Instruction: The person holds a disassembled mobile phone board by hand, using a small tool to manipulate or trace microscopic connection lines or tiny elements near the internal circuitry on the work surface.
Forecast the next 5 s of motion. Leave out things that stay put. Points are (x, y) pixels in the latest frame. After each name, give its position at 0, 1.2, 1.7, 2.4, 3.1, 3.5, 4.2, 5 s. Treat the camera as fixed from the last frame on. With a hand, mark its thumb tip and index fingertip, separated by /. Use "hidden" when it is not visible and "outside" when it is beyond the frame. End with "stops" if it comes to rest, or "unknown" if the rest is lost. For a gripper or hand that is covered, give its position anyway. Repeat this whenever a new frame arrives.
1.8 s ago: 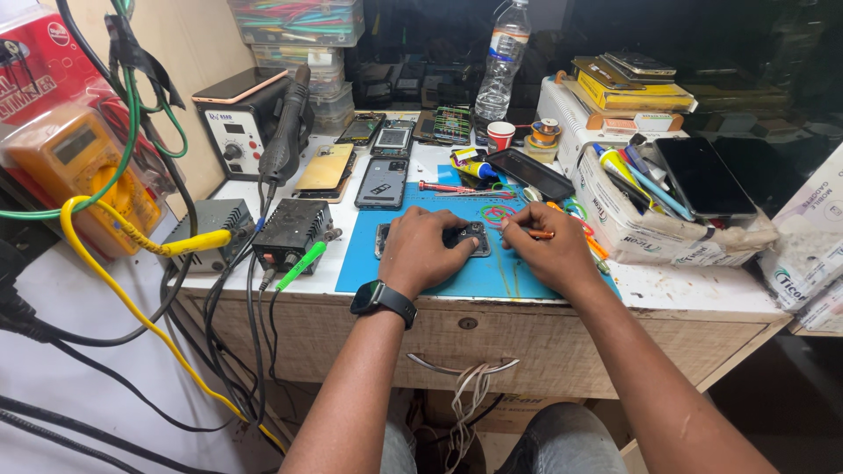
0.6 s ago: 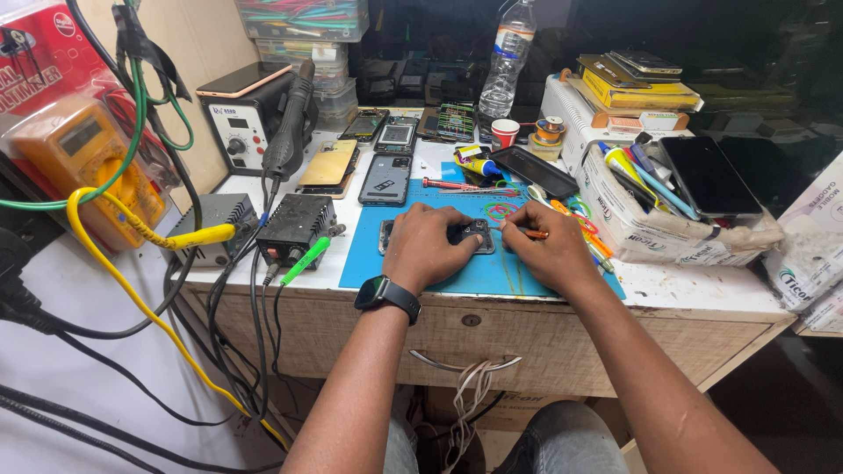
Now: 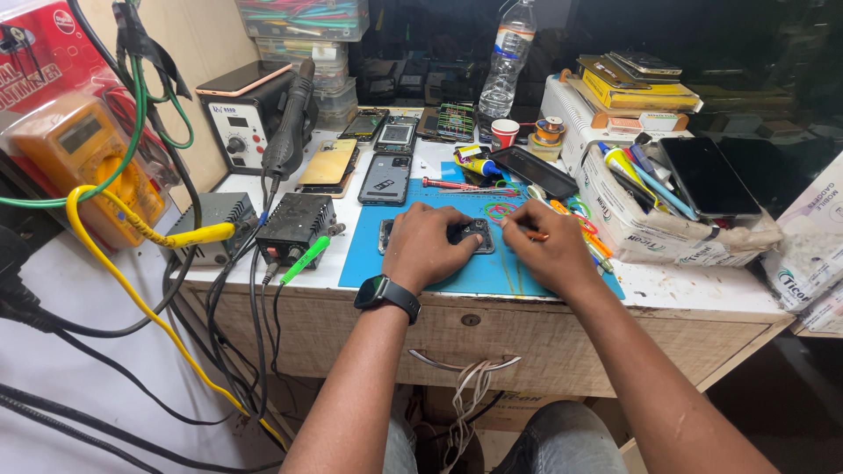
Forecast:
thin orange-handled precision tool: (527, 233) (527, 233) (524, 232) (518, 236) (497, 227) (515, 231) (547, 239) (557, 234)
right hand: (504, 226)/(513, 229) (505, 228)/(514, 228) (504, 226)/(514, 224) (496, 232)/(508, 230) (492, 231)/(495, 221) (495, 236)/(499, 220) (526, 232)/(533, 221) (531, 238)/(533, 217)

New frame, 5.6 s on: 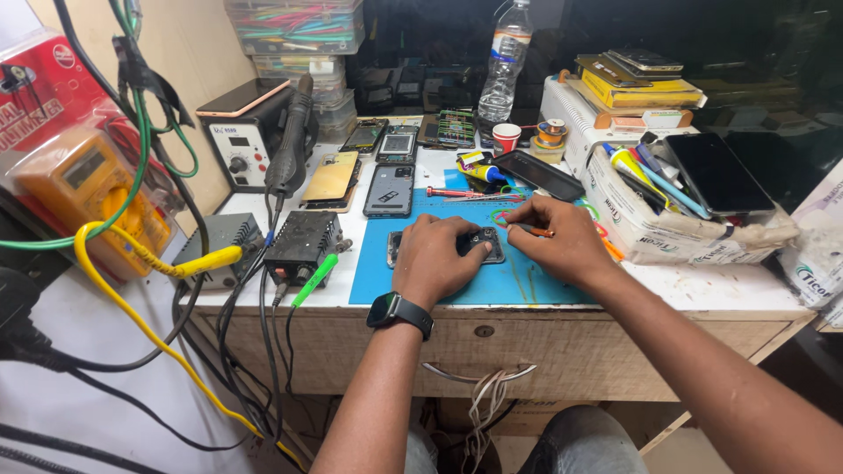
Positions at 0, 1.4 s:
right hand: (511, 232)/(511, 221) (519, 234)/(522, 236)

